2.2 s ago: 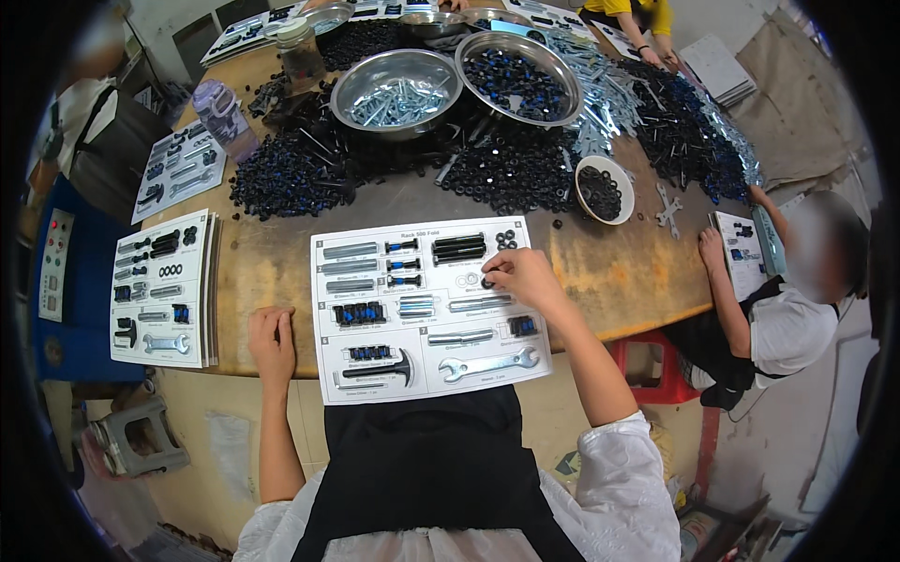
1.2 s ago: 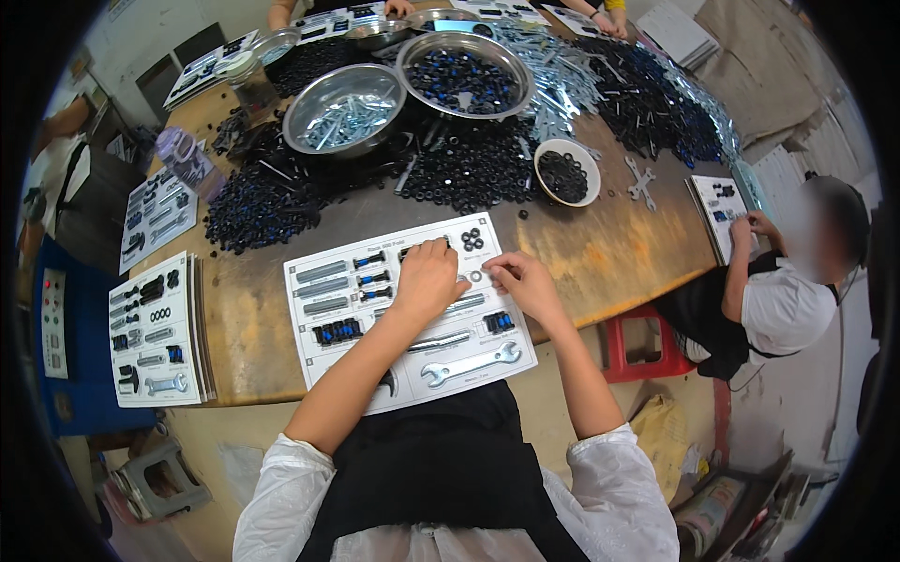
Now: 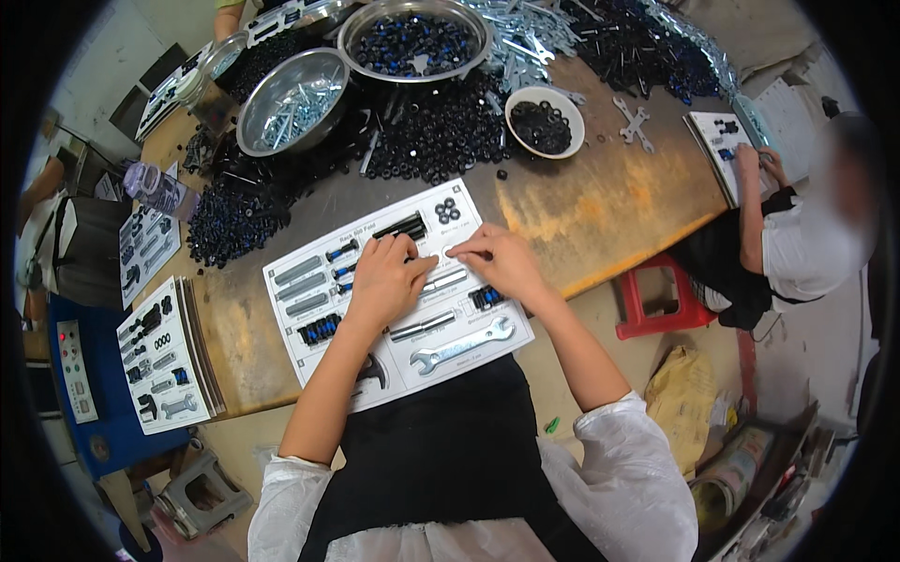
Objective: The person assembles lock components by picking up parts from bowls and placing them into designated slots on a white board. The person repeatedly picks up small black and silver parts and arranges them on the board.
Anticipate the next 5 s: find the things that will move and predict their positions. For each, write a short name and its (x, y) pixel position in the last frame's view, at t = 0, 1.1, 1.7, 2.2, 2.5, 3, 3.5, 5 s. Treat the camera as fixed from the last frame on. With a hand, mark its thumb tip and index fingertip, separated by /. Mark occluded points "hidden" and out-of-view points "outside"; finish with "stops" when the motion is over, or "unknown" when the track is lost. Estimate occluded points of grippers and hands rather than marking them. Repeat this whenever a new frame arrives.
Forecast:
white parts board, fully filled: (397, 295) (392, 299) (393, 303) (351, 315) (249, 342) (175, 349) (175, 353) (151, 308)
left hand: (424, 273)/(434, 263) (262, 326)/(261, 319) (320, 399)/(303, 366) (297, 416)/(278, 380) (218, 437)/(201, 404) (139, 417)/(129, 391) (142, 406)/(136, 382) (363, 396)/(360, 384)
right hand: (466, 259)/(455, 253) (481, 255)/(495, 224) (503, 216)/(498, 225) (479, 225)/(472, 217) (353, 224)/(350, 215) (202, 303)/(199, 298) (199, 314)/(199, 309) (459, 363)/(474, 373)

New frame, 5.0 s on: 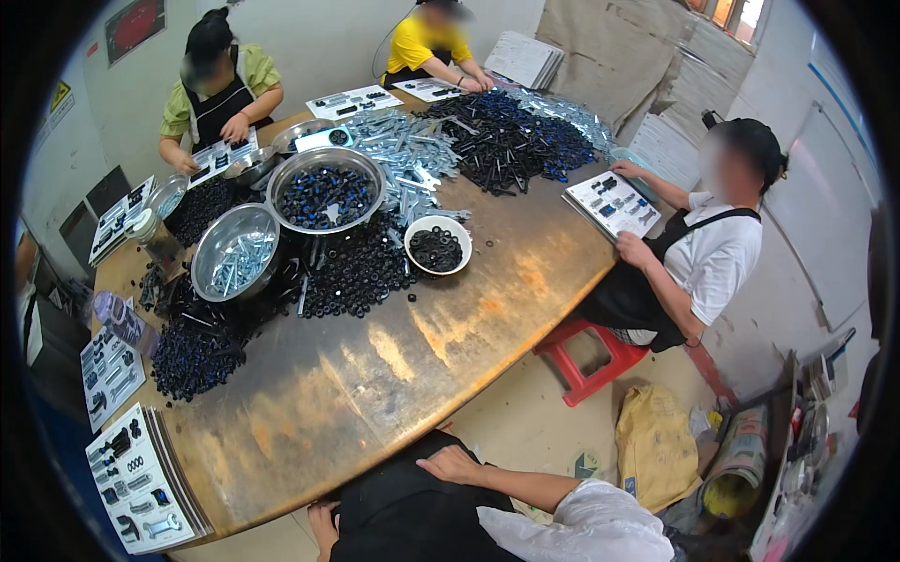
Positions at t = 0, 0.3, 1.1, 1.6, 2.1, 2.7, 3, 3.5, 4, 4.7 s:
white parts board, partly filled: (613, 205) (613, 205) (613, 205) (613, 205) (613, 205) (548, 282) (544, 291) (498, 334) (414, 402) (347, 418)
left hand: (340, 513)/(334, 504) (333, 508)/(331, 499) (321, 466)/(321, 453) (315, 464)/(319, 457) (318, 468)/(318, 459) (313, 465)/(318, 463) (317, 461)/(322, 456) (463, 429)/(474, 438) (375, 486)/(384, 493) (290, 508)/(299, 524)
right hand: (417, 463)/(435, 470) (417, 472)/(438, 482) (540, 324)/(545, 305) (505, 342)/(489, 342) (624, 325)/(628, 308) (598, 304)/(598, 293) (592, 314)/(597, 299) (553, 358)/(562, 339) (475, 431)/(488, 405) (419, 465)/(405, 462)

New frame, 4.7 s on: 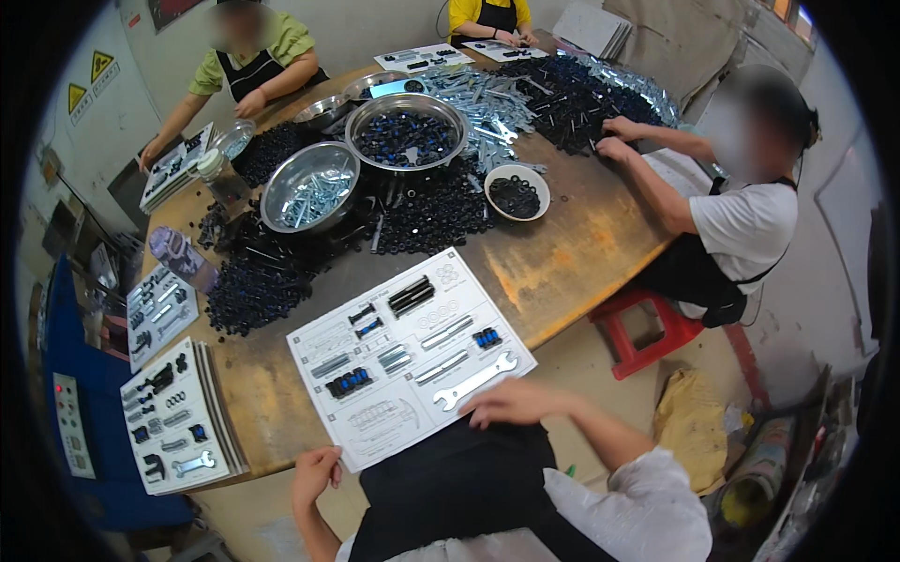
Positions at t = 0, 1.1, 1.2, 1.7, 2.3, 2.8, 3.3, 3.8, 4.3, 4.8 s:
bunch of silver metal pins: hidden hidden hidden (512, 118) (492, 273) (397, 351) (330, 341) (328, 340) (321, 344) (321, 344)
left hand: (335, 450)/(341, 467) (281, 425)/(289, 428) (281, 426)/(289, 429) (279, 424)/(293, 431) (276, 418)/(294, 420) (404, 374)/(397, 357) (322, 353)/(320, 343) (320, 342)/(320, 329) (296, 342)/(293, 323) (301, 429)/(298, 420)
right hand: (478, 410)/(463, 406) (456, 145)/(465, 135) (457, 148)/(464, 137) (506, 120)/(505, 119) (486, 284)/(480, 271) (403, 351)/(391, 330) (453, 318)/(442, 300) (499, 307)/(492, 299) (494, 311)/(488, 305) (459, 164)/(443, 158)

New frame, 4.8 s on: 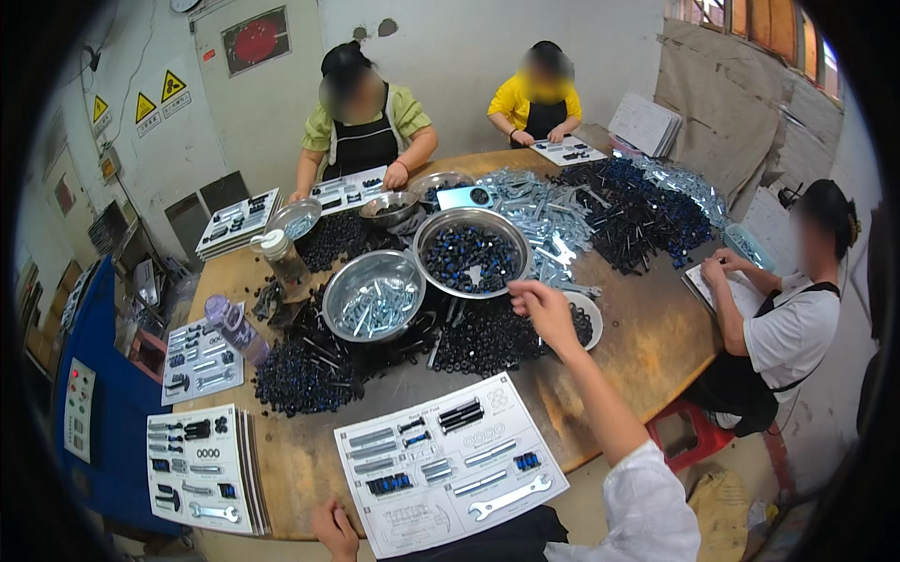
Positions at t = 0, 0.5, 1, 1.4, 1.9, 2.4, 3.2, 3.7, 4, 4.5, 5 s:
black bolt with blue band: hidden hidden hidden hidden hidden (396, 431) (422, 452) stops
left hand: (333, 507)/(332, 498) (337, 517)/(344, 524) (338, 520)/(344, 534) (338, 518)/(345, 532) (341, 515)/(348, 517) (384, 439)/(392, 424) (422, 455)/(418, 452) (331, 404)/(329, 403) stops
right hand: (526, 294)/(512, 287) (490, 239)/(489, 235) (478, 246)/(478, 229) (476, 246)/(482, 241) (486, 237)/(486, 233) (412, 430)/(403, 420) (437, 449)/(437, 445) (390, 416)/(378, 413) (352, 400)/(349, 399) (379, 364)/(381, 358) (548, 341)/(546, 334)

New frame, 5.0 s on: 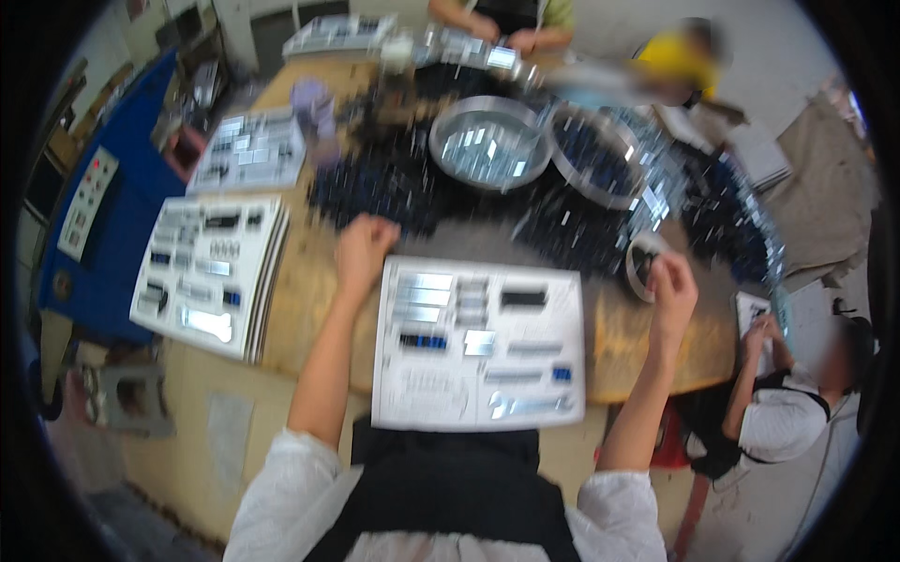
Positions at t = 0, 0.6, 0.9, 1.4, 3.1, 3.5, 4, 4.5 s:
left hand: (393, 234)/(387, 236) (413, 375)/(407, 371) (391, 363)/(388, 352) (384, 236)/(378, 234) (364, 245)/(359, 245) (405, 318)/(397, 317) (423, 372)/(418, 370) (366, 241)/(359, 245)
right hand: (651, 267)/(650, 260) (424, 386)/(428, 384) (484, 352)/(486, 334) (399, 238)/(404, 229) (425, 383)/(427, 380) (436, 385)/(438, 381) (440, 386)/(446, 386) (402, 270)/(400, 262)

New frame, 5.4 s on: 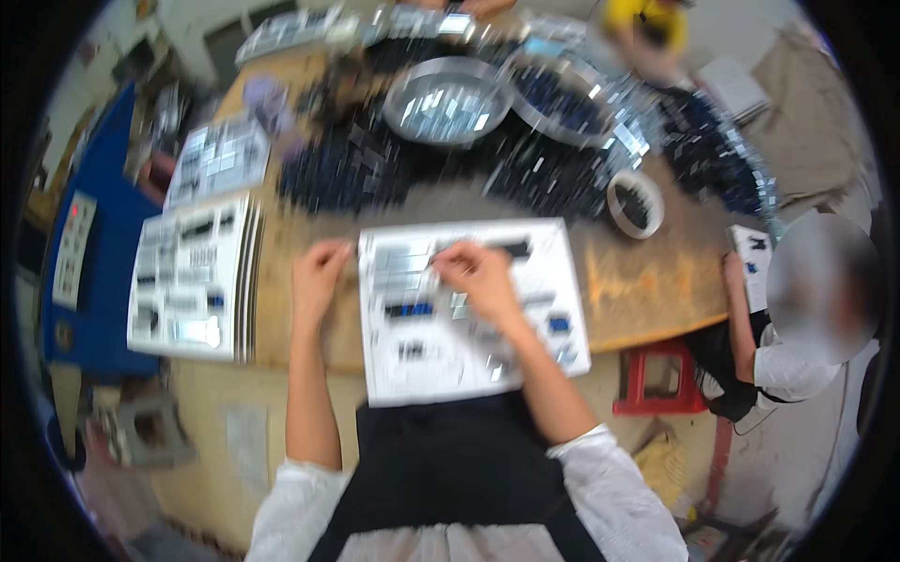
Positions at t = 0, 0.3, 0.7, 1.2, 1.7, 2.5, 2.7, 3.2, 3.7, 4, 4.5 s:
short black and blue screw: hidden hidden hidden hidden hidden (332, 283) (332, 286) (377, 314) (429, 346) stops
left hand: (350, 256)/(350, 255) (424, 339)/(421, 334) (409, 333)/(408, 329) (351, 221)/(355, 213) (350, 216)/(345, 210) (327, 280)/(320, 261) (326, 282)/(320, 265) (433, 342)/(436, 321) (424, 348)/(430, 324) (432, 343)/(438, 330) (350, 320)/(347, 306)
right hand: (432, 271)/(433, 269) (442, 352)/(447, 349) (434, 355)/(439, 350) (386, 218)/(374, 215) (383, 201)/(377, 195) (602, 306)/(603, 301) (605, 306)/(605, 300) (578, 306)/(576, 297) (437, 353)/(442, 349) (440, 352)/(445, 346) (547, 299)/(545, 288)

